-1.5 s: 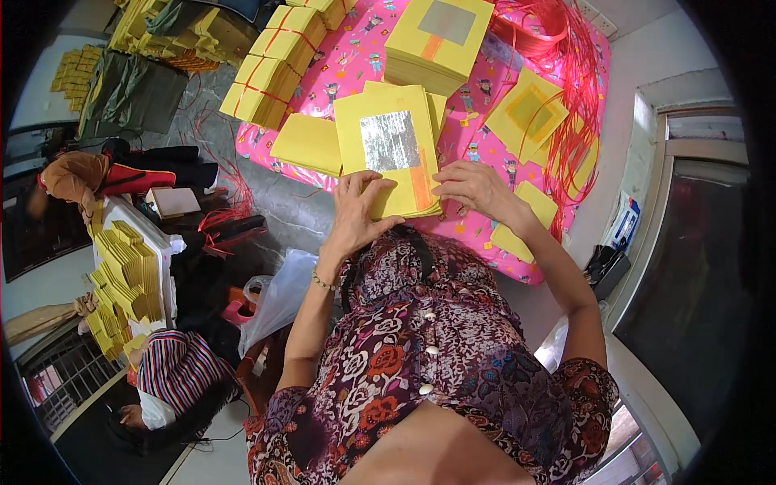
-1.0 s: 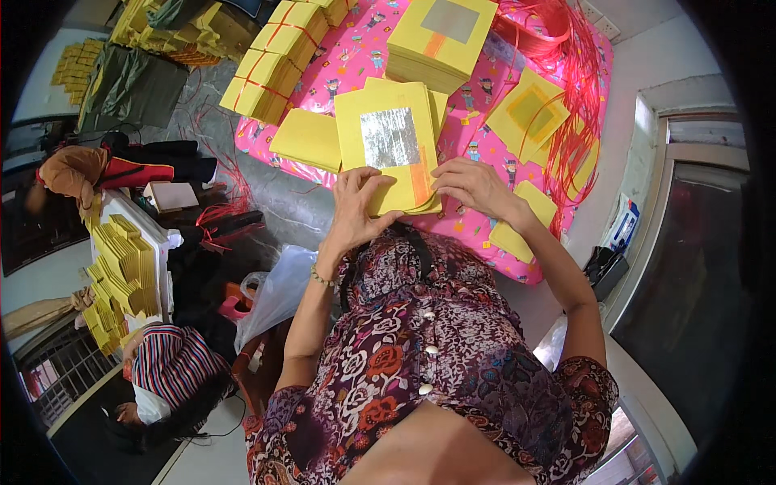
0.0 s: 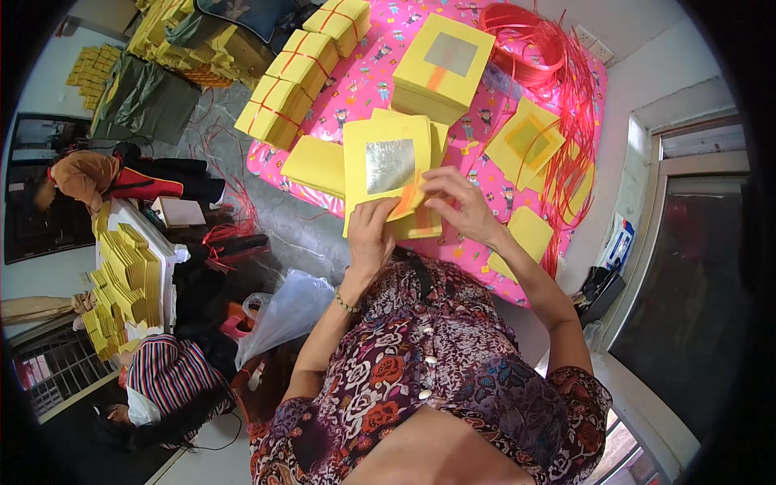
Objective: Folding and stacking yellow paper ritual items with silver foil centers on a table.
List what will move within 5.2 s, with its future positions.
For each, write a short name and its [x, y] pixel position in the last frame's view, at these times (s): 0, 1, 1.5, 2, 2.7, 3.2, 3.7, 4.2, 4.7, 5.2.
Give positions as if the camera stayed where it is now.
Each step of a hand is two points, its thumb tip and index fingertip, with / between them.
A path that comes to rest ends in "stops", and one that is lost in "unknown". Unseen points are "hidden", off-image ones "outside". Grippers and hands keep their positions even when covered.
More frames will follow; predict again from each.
yellow foil-centered paper sheaf: [387, 167] [389, 177] [404, 197] [412, 185] [424, 181] [425, 182] [429, 186] [436, 198] [445, 211] [463, 228]
left hand: [382, 224]/[395, 200] [346, 204]/[338, 199] [380, 202]/[378, 179] [405, 188]/[398, 163] [402, 168]/[407, 152] [405, 170]/[408, 147] [409, 180]/[406, 160] [412, 188]/[407, 166] [425, 197]/[421, 173] [453, 210]/[453, 191]
right hand: [429, 205]/[424, 193] [469, 142]/[433, 141] [425, 137]/[396, 150] [440, 156]/[427, 146] [434, 176]/[431, 153] [434, 180]/[433, 151] [433, 190]/[439, 154] [458, 175]/[446, 167] [483, 172]/[470, 174] [483, 237]/[472, 247]

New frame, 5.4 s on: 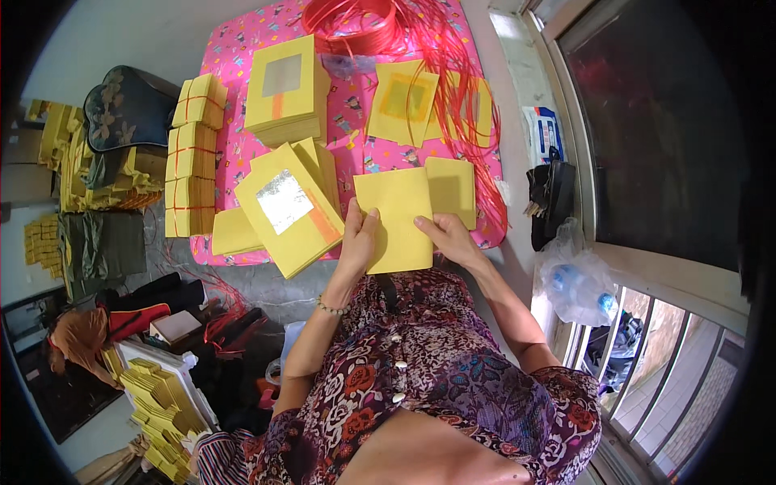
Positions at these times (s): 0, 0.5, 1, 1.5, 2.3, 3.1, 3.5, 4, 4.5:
yellow foil-centered paper sheaf: [395, 219] [423, 212] [437, 227] [448, 191] [443, 194] [444, 195] [440, 195] [441, 195] [435, 199]
left hand: [375, 208]/[374, 192] [390, 204]/[387, 187] [410, 218]/[409, 202] [421, 183]/[418, 178] [421, 189]/[404, 186] [427, 195]/[414, 197] [426, 197]/[412, 197] [425, 196]/[413, 195] [425, 209]/[411, 185]
right hand: [416, 221]/[413, 234] [438, 244]/[429, 245] [449, 218]/[442, 226] [456, 192]/[457, 195] [454, 193]/[464, 193] [454, 193]/[461, 197] [456, 198]/[463, 201] [457, 198]/[464, 199] [466, 182]/[476, 174]

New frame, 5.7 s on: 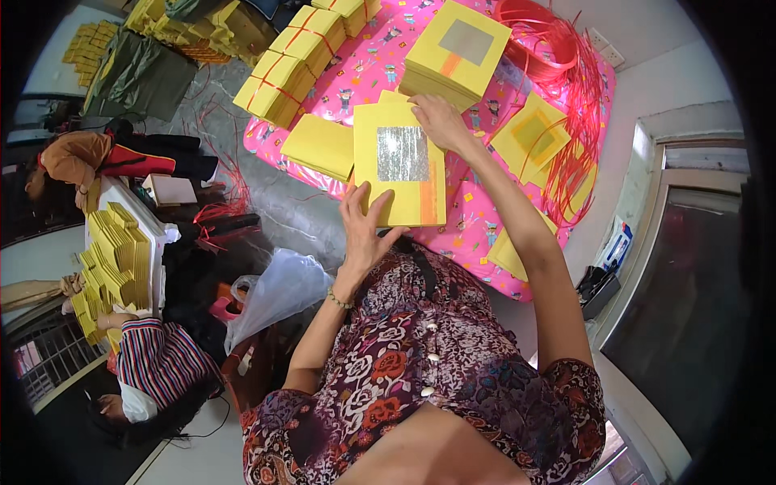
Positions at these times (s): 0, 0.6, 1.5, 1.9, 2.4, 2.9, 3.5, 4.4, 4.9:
yellow foil-centered paper sheaf: [400, 160] [400, 160] [406, 163] [407, 163] [408, 164] [409, 164] [409, 153] [411, 140] [411, 144]
left hand: [404, 230]/[388, 193] [405, 234]/[397, 198] [405, 229]/[403, 216] [406, 227]/[401, 217] [407, 233]/[405, 214] [409, 232]/[406, 210] [406, 186]/[405, 168] [433, 189]/[439, 148] [436, 197]/[439, 153]
right hand: [414, 109]/[412, 101] [435, 129]/[434, 112] [450, 228]/[455, 220] [449, 221]/[455, 216] [449, 218]/[454, 214] [450, 215]/[454, 212] [449, 175]/[452, 170] [409, 115]/[411, 105] [409, 118]/[411, 113]

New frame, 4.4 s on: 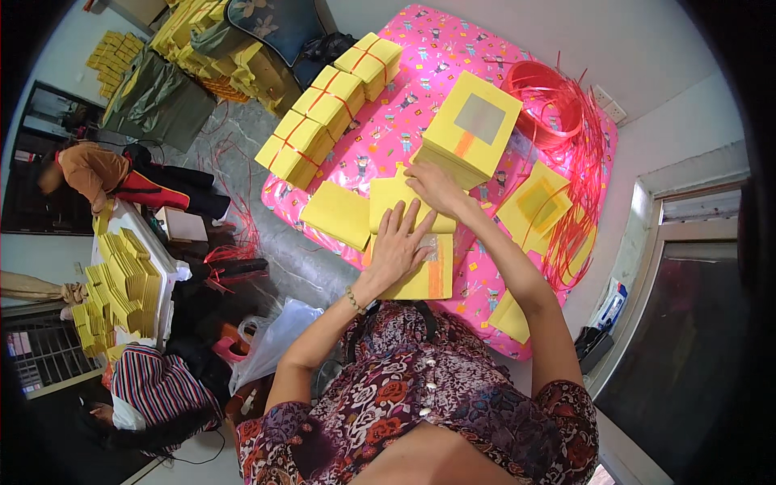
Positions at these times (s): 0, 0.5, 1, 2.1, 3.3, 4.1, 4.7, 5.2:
yellow foil-centered paper sheaf: [410, 205] [410, 209] [411, 210] [410, 210] [413, 212] [415, 209] [423, 203] [518, 253]
left hand: [429, 248]/[434, 212] [430, 255]/[434, 217] [436, 259]/[420, 221] unknown
right hand: [409, 181]/[411, 172] [409, 184]/[410, 179] [409, 186]/[410, 180] [438, 265]/[428, 239] [436, 269]/[428, 237] [432, 255]/[428, 231] [422, 214]/[414, 216] [534, 253]/[524, 251]

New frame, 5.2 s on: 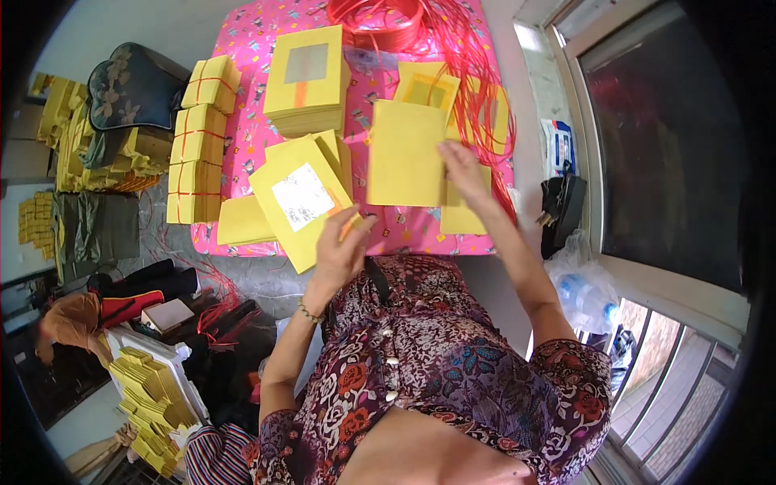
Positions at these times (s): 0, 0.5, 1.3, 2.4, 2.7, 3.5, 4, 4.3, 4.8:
yellow foil-centered paper sheaf: [406, 154] [468, 194] [459, 195] [372, 218] stops
yellow foil-centered paper sheaf: [303, 201] [303, 201] [303, 201] [303, 201] [278, 204] [281, 204] stops
left hand: [362, 235]/[371, 218] [430, 214]/[429, 210] [434, 216]/[424, 207] [410, 226]/[408, 207] [338, 241]/[332, 225] [333, 248]/[323, 231] stops
right hand: [439, 145]/[430, 150] [486, 190]/[483, 189] [471, 193]/[475, 193] [443, 180]/[441, 173] [364, 219]/[359, 208] [353, 226]/[353, 217] [352, 218]/[355, 209] stops

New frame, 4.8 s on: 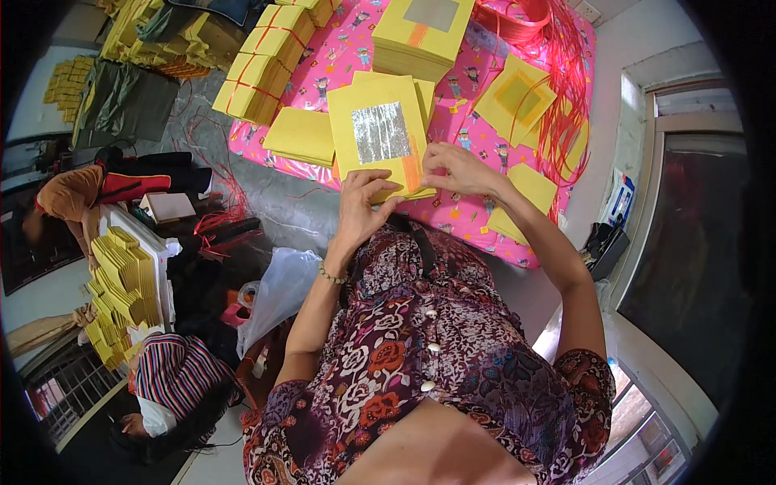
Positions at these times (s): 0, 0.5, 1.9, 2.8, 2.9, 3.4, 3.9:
yellow foil-centered paper sheaf: [378, 138] [379, 137] [382, 119] [386, 124] stops
left hand: [396, 201]/[395, 186] [398, 201]/[394, 183] [407, 164]/[399, 118] [416, 166]/[406, 123] [417, 167]/[407, 125] [422, 175]/[398, 131] [423, 182]/[404, 139]
right hand: [425, 184]/[433, 175] [425, 182]/[433, 175] [398, 89]/[401, 71] [373, 103]/[373, 92] stops

